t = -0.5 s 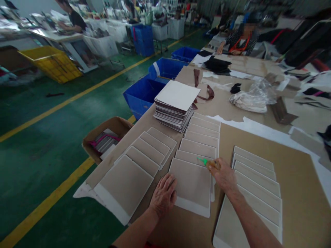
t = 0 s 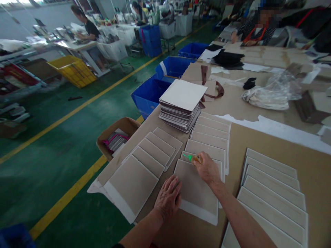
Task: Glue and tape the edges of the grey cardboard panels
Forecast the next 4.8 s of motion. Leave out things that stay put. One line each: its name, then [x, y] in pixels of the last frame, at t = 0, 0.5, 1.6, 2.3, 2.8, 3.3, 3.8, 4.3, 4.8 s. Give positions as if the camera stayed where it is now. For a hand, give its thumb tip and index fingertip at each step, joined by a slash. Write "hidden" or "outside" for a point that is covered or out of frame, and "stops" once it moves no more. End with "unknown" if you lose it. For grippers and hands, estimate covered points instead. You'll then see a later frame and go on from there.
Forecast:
amber glue bottle with green nozzle: [197, 160] hidden [206, 179] [209, 185] [194, 178] [189, 171] [185, 151] [174, 143] [162, 134]
left hand: [176, 196]/[182, 184] [176, 193]/[182, 183] [176, 194]/[181, 184] [177, 194]/[182, 184] [176, 195]/[181, 186] [152, 191]/[160, 182] [125, 180]/[131, 172] stops

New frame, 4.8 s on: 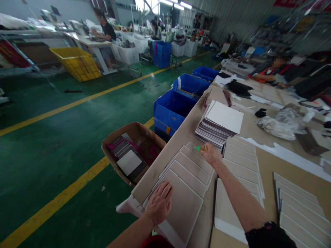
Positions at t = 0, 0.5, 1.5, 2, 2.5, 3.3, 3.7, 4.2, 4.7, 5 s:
amber glue bottle with green nozzle: [204, 149] [217, 156] [205, 148] [232, 173] [227, 186] [207, 161] [197, 152] [209, 161] [204, 158] [225, 184]
right hand: [202, 150]/[204, 148] [216, 156]/[217, 156] [204, 149]/[206, 148] [230, 172]/[231, 171] [225, 185]/[227, 183] [206, 163]/[207, 161] [196, 154]/[197, 153] [208, 162]/[210, 161] [202, 159]/[204, 158] [222, 183]/[224, 181]

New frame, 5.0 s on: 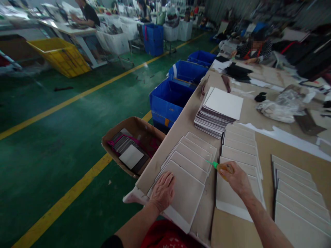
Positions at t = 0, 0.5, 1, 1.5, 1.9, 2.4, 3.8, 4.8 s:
amber glue bottle with green nozzle: [224, 169] [216, 166] [193, 149] [211, 161] [224, 185] [216, 179] [217, 194] [196, 182]
right hand: [222, 168]/[224, 167] [214, 166]/[216, 165] [192, 150]/[193, 148] [209, 162]/[211, 161] [223, 185]/[225, 183] [214, 181]/[214, 179] [216, 194]/[218, 191] [194, 183]/[194, 180]

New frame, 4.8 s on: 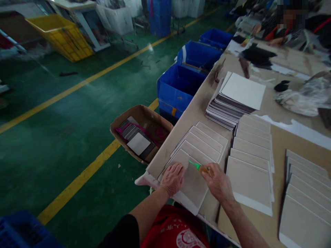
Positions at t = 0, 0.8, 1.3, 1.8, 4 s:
amber glue bottle with green nozzle: [206, 171] [230, 193] [198, 167] [223, 187] outside
right hand: [205, 172]/[205, 169] [227, 192]/[227, 189] [197, 166]/[197, 164] [221, 187]/[220, 184] outside

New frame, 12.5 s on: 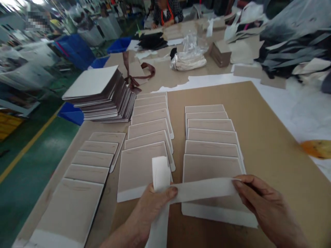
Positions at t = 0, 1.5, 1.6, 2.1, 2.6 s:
bunch of white fabric tape strips: [162, 194] [206, 214] [203, 210] [199, 197] [185, 189]
right hand: [235, 183]/[234, 183] [220, 211]/[211, 216] [224, 197]/[208, 195] [219, 182]/[212, 185] [236, 176]/[229, 175]

